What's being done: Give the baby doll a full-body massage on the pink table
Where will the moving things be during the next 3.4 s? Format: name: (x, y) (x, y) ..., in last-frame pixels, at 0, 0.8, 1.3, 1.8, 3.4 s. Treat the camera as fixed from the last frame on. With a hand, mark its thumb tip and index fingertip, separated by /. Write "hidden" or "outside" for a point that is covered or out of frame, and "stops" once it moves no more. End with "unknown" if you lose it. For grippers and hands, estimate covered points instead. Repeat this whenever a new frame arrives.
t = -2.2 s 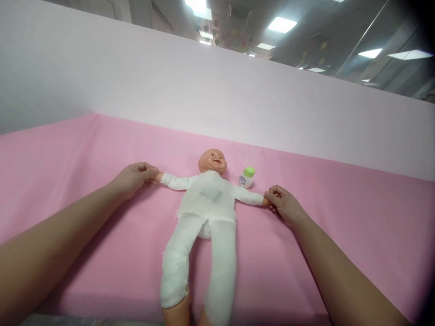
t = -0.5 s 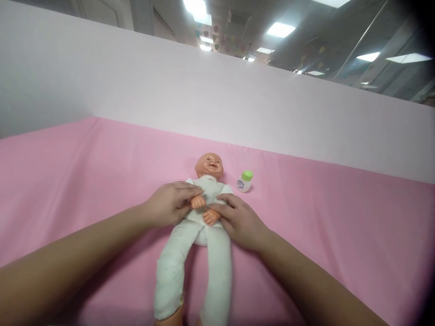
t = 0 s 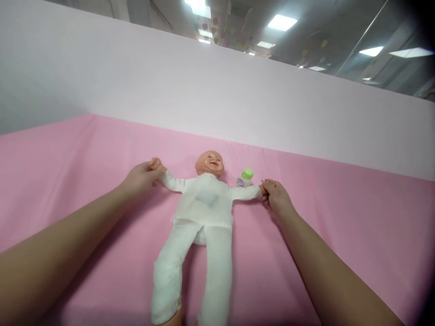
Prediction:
left hand: (166, 174)/(162, 175) (189, 207)/(201, 195) (171, 175)/(171, 172) (169, 175)/(168, 173) (174, 175)/(170, 170)
right hand: (261, 179)/(261, 182) (229, 208)/(217, 198) (262, 180)/(266, 173) (258, 182)/(263, 181) (253, 184)/(262, 177)

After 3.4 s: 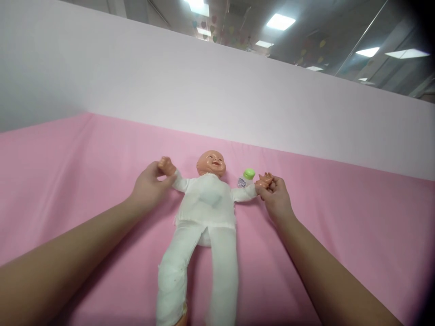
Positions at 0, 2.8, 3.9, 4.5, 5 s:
left hand: (176, 176)/(172, 171) (172, 173)/(167, 168) (166, 173)/(161, 177) (193, 197)/(200, 182) (179, 178)/(177, 172)
right hand: (256, 185)/(264, 177) (258, 184)/(267, 175) (257, 191)/(260, 194) (233, 202)/(229, 189) (259, 184)/(267, 171)

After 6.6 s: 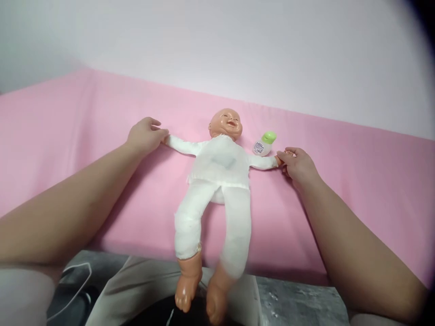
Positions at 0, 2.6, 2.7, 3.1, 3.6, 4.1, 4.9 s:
right hand: (278, 150)/(284, 149) (246, 161)/(246, 150) (248, 160)/(249, 149) (275, 155)/(285, 163) (247, 156)/(247, 140) (266, 149)/(278, 133) (244, 156)/(239, 140)

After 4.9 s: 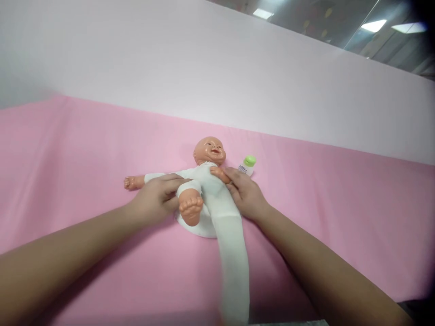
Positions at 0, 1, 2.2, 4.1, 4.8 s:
left hand: (185, 198)/(193, 194) (193, 242)/(217, 237) (192, 252)/(214, 247) (188, 199)/(191, 193) (194, 264)/(210, 255)

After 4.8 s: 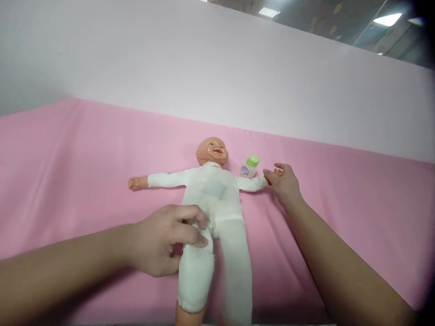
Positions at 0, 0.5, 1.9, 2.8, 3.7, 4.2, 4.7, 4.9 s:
baby doll in white outfit: (213, 206) (214, 206) (203, 198) (202, 201) (204, 199) (205, 201) (200, 198) (202, 197)
left hand: (196, 259)/(212, 251) (186, 230)/(195, 213) (188, 193)/(200, 179) (186, 187)/(169, 157) (185, 187)/(189, 164) (187, 189)/(175, 158) (188, 190)/(197, 178) (185, 188)/(190, 163)
right hand: (265, 169)/(275, 165) (251, 185)/(247, 174) unknown

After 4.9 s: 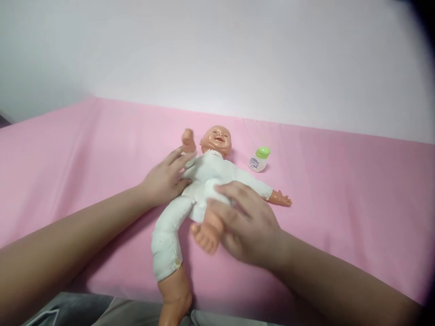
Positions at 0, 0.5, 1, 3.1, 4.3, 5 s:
left hand: (190, 179)/(195, 154) (180, 162)/(168, 137) (196, 188)/(207, 172) (185, 165)/(185, 143) unknown
right hand: (222, 222)/(210, 204) (204, 307)/(204, 282) (230, 201)/(221, 180) (220, 270)/(207, 258) (218, 285)/(206, 263) (216, 240)/(208, 227)

